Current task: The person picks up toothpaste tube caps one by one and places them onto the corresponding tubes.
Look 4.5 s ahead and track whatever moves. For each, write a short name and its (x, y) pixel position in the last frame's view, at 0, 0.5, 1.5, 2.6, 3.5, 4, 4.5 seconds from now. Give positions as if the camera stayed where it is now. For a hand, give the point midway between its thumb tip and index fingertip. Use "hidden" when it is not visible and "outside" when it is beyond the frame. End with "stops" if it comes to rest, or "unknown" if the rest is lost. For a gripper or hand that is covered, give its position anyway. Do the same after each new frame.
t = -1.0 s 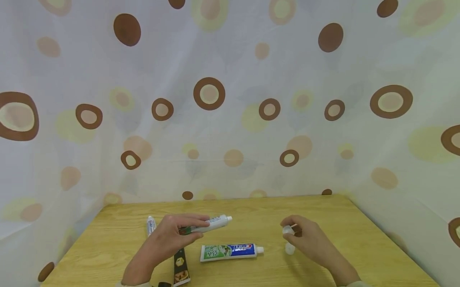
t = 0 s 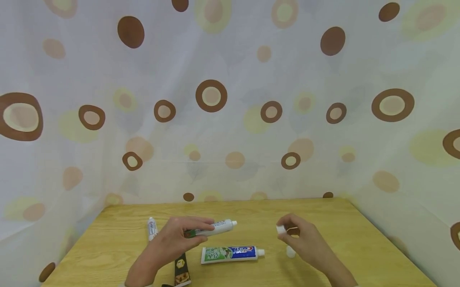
white and green toothpaste tube: (207, 230) (211, 232) (225, 240) stops
white toothpaste cap: (281, 230) (275, 230) (259, 236) stops
left hand: (218, 231) (222, 233) (234, 242) stops
right hand: (280, 227) (276, 227) (264, 232) stops

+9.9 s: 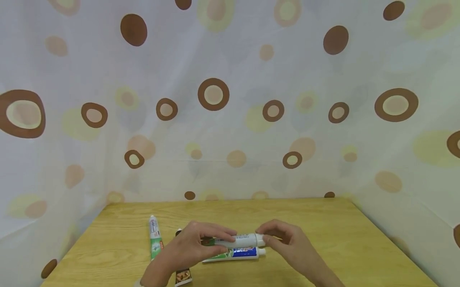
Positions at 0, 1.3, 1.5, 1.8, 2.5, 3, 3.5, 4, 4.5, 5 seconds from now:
right hand: (264, 230) (264, 232) (264, 231) (262, 234) (263, 233) (263, 234) (262, 235) (262, 237) (263, 237) (263, 240)

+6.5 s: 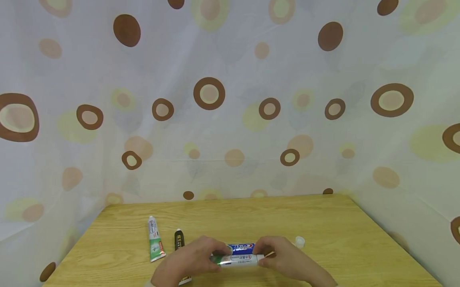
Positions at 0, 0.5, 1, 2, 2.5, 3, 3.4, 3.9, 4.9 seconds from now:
white and green toothpaste tube: (231, 261) (231, 264) (231, 266) (232, 270) stops
white toothpaste cap: (261, 259) (260, 262) (260, 265) (261, 269) stops
black toothpaste tube: (179, 242) (179, 242) (179, 242) (179, 242) (179, 242) (179, 242) (179, 242) (179, 242) (182, 257)
left hand: (233, 261) (233, 264) (234, 266) (235, 269) (235, 271) (232, 259) (217, 242) (200, 235) (197, 245)
right hand: (259, 255) (259, 257) (259, 260) (261, 263) (261, 265) (260, 259) (267, 244) (279, 233) (284, 238)

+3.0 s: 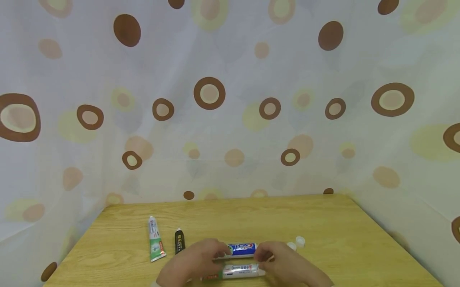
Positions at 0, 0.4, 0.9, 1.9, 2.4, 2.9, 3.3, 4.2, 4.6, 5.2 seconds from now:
black toothpaste tube: (180, 245) (180, 245) (180, 245) (182, 257) (181, 257) (180, 255) (183, 236) (186, 223) (188, 217) (198, 215)
left hand: (232, 259) (217, 242) (201, 235) (197, 245) (196, 246) (197, 241) (196, 235) (194, 217) (200, 210) (212, 210)
right hand: (261, 259) (267, 244) (280, 233) (284, 238) (286, 244) (289, 246) (287, 243) (288, 242) (287, 240) (286, 237)

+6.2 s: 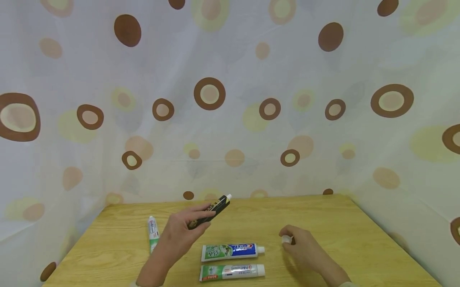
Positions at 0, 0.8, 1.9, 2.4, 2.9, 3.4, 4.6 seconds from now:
black toothpaste tube: (206, 215) (218, 226) (223, 230) (227, 235) (231, 239) stops
white toothpaste cap: (286, 239) (280, 235) (277, 232) (272, 231) (266, 234) (265, 236) (265, 238)
left hand: (219, 217) (229, 226) (233, 230) (236, 235) (239, 241) stops
right hand: (284, 237) (276, 231) (274, 225) (272, 227) (267, 230) stops

